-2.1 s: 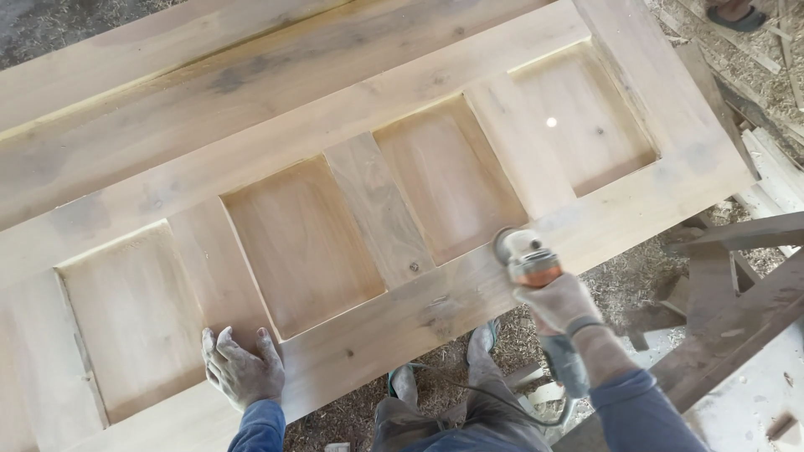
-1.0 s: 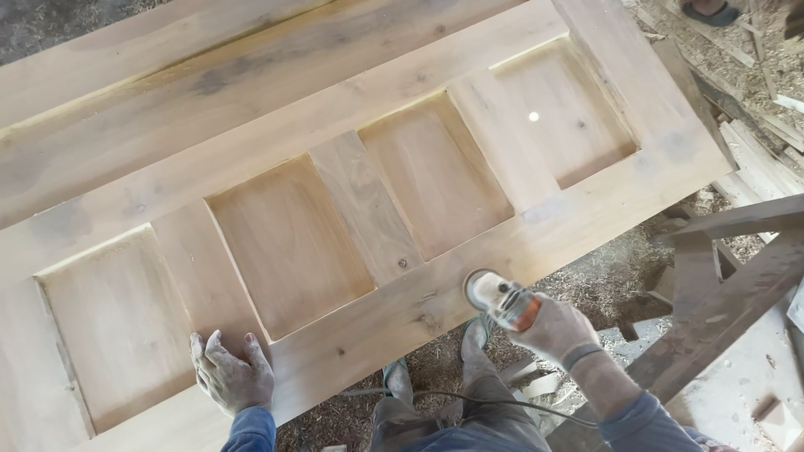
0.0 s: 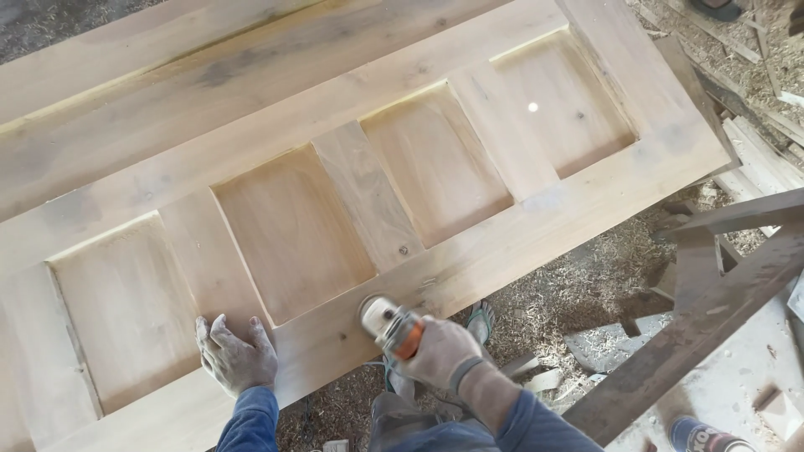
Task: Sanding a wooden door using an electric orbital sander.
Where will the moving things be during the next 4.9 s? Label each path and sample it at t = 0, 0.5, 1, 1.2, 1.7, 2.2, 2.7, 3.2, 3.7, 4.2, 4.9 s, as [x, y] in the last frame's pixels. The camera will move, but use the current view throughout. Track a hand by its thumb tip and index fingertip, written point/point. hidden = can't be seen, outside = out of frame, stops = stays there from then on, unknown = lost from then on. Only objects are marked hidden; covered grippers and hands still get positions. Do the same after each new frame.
orange and grey corded electric sander: [407, 339] [502, 307] [603, 253] [574, 251] [466, 312] [563, 247] [590, 254] [472, 316] [568, 284] [601, 256] [381, 367]
left hand: [254, 320]/[219, 317] [253, 317]/[217, 314] [261, 315]/[223, 313] [264, 316]/[227, 314] [263, 318]/[225, 318] [262, 317]/[226, 319] [267, 313]/[231, 318] [261, 315]/[229, 318] [261, 319]/[226, 321] [250, 321]/[214, 324] [234, 325]/[222, 312]
right hand: [406, 359]/[422, 341] [493, 327]/[510, 309] [575, 262]/[601, 266] [551, 261]/[566, 257] [463, 330]/[472, 319] [547, 267]/[564, 261] [568, 264]/[584, 263] [474, 338]/[485, 319] [552, 305]/[566, 289] [575, 264]/[594, 267] [387, 390]/[403, 373]

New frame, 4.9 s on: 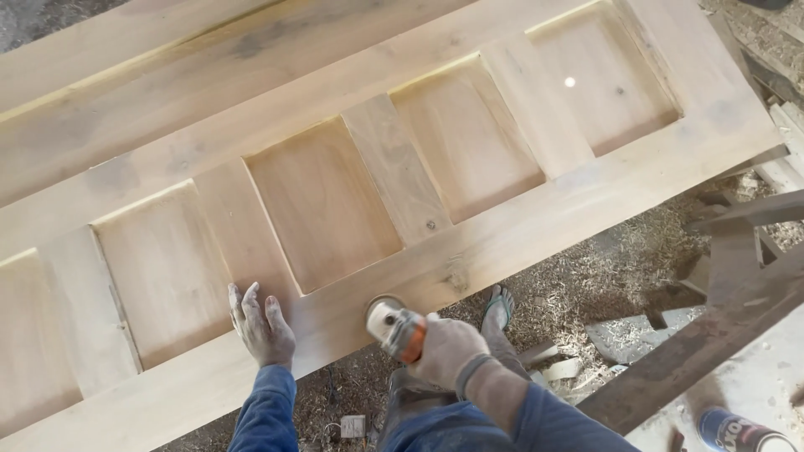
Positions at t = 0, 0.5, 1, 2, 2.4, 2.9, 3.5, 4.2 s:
orange and grey corded electric sander: [412, 342] [505, 280] [539, 255] [486, 307] [613, 267] [668, 212] [610, 211] [701, 150]
left hand: [269, 299]/[256, 286] [284, 318]/[246, 295] [273, 324]/[249, 299] [322, 320]/[292, 285] [417, 282]/[398, 244] [428, 281]/[405, 246] [443, 264]/[416, 236] [454, 255]/[418, 257]
right hand: [418, 363]/[433, 348] [489, 298]/[503, 296] [512, 267]/[534, 269] [467, 326]/[487, 308] [591, 289]/[606, 278] [647, 212]/[669, 220] [607, 229]/[611, 215] [694, 169]/[698, 162]

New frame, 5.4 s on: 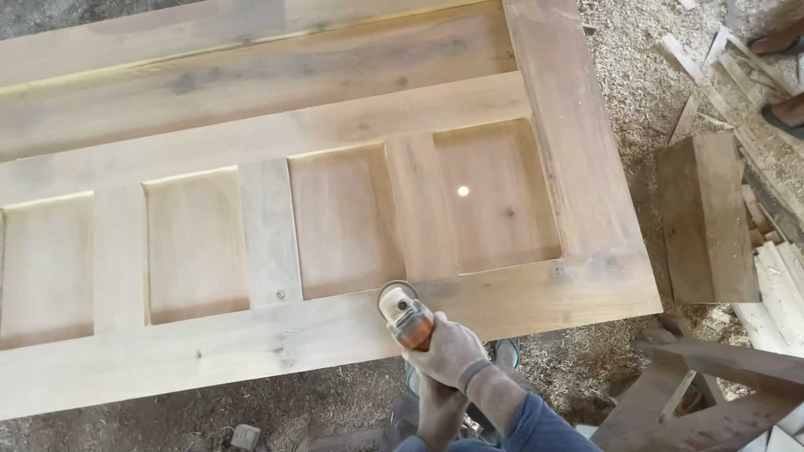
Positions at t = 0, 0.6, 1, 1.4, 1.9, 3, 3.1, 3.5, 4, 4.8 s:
orange and grey corded electric sander: [417, 334] [548, 309] [592, 293] [620, 270] [623, 269] [678, 316] [675, 312] [616, 302] [546, 340] [635, 324]
left hand: [482, 373]/[439, 341] [618, 365]/[571, 323] [668, 354]/[616, 309] [672, 334]/[627, 287] [670, 331]/[626, 289] [727, 390]/[687, 335] [718, 379]/[676, 326] [682, 367]/[635, 315] [626, 381]/[585, 353] [696, 395]/[652, 338]
right hand: [408, 354]/[432, 332] [532, 327]/[553, 310] [568, 311]/[578, 302] [594, 279]/[600, 278] [600, 275]/[610, 263] [646, 329]/[653, 331] [646, 314]/[655, 319] [594, 313]/[596, 317] [544, 358]/[553, 339] [607, 334]/[611, 333]

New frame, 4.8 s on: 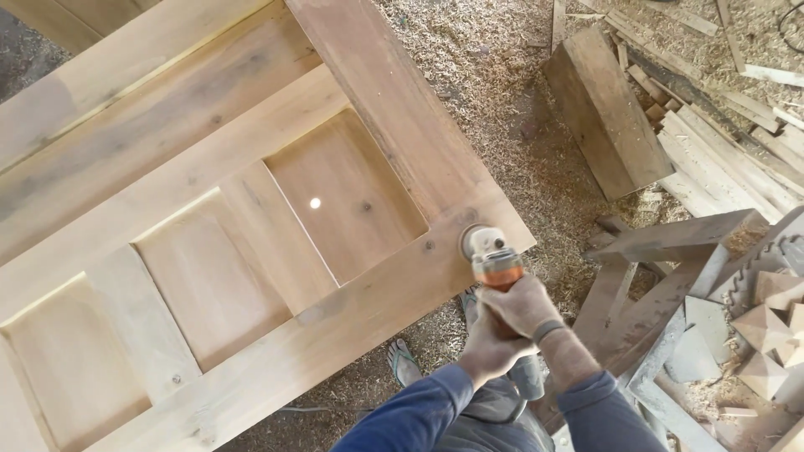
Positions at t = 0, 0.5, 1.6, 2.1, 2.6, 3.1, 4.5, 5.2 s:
orange and grey corded electric sander: [502, 279] [421, 342] [475, 306] [368, 355] [367, 346] [429, 314] [545, 248] [320, 388]
left hand: [547, 345]/[515, 292] [489, 378]/[475, 355] [518, 375]/[500, 325] [423, 409]/[413, 370] [429, 374]/[435, 355] [451, 383]/[426, 332] [169, 348]/[137, 362] [162, 362]/[130, 372]
right hand: [484, 294]/[494, 289] [423, 365]/[433, 341] [459, 326]/[472, 315] [355, 383]/[373, 357] [358, 376]/[375, 346] [412, 331]/[437, 322] [517, 247]/[538, 244] [307, 410]/[326, 389]

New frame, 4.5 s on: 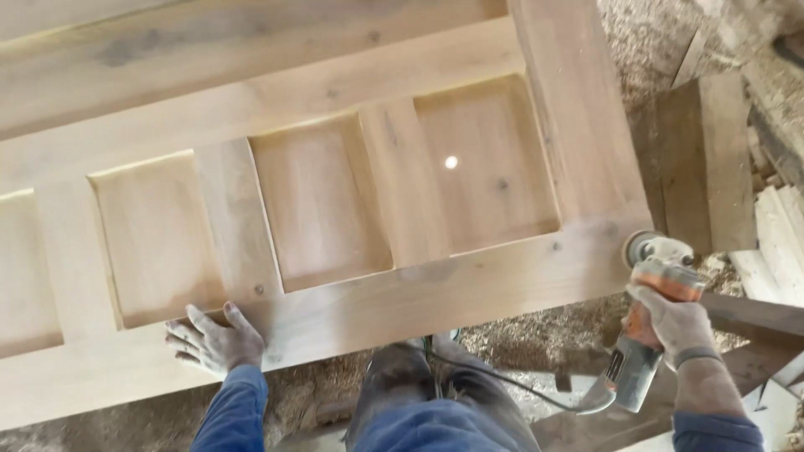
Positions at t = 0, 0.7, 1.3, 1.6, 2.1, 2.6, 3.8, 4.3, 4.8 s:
orange and grey corded electric sander: [656, 299] [405, 388] [521, 389] [585, 364] [452, 388] [297, 431] [569, 360] [442, 371] [388, 390]
left hand: [226, 305]/[183, 311] [219, 319]/[176, 322] [216, 332]/[173, 336] [215, 334]/[173, 340] [209, 334]/[172, 342] [175, 355]/[158, 327] [184, 358]/[166, 332] [183, 354]/[165, 330] [179, 359]/[161, 331]
right hand: [630, 291]/[641, 291] [391, 409]/[409, 390] [497, 405]/[514, 392] [553, 363]/[573, 366] [422, 400]/[442, 386] outside/[314, 429] [546, 348]/[561, 345] [415, 387]/[431, 374] [376, 411]/[396, 398]

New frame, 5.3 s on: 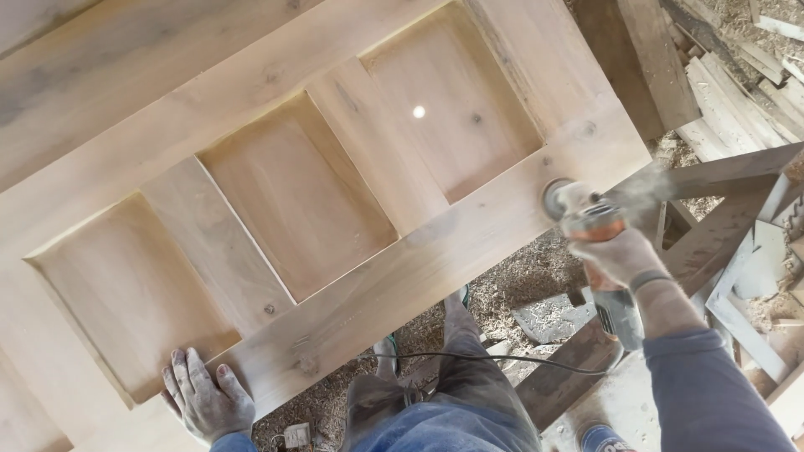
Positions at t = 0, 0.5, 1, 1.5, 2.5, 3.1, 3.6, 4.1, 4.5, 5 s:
orange and grey corded electric sander: [598, 237] [518, 256] [358, 361] [348, 408] [481, 313] [318, 374] [506, 291] [605, 224] [665, 172] [571, 246]
left hand: [221, 364]/[191, 349] [216, 368]/[186, 352] [174, 400]/[155, 369] [160, 411]/[142, 379] [171, 397]/[149, 370] [172, 396]/[154, 368] [170, 394]/[152, 364] [195, 380]/[168, 362] [241, 341]/[194, 342] [252, 336]/[210, 332]
right hand: [574, 251]/[587, 246] [497, 271]/[510, 265] [344, 392]/[359, 369] [339, 442]/[359, 406] [456, 327]/[471, 319] [320, 402]/[337, 374] [486, 317]/[502, 314] [576, 242]/[594, 234] [640, 169]/[648, 165] [547, 257]/[564, 256]

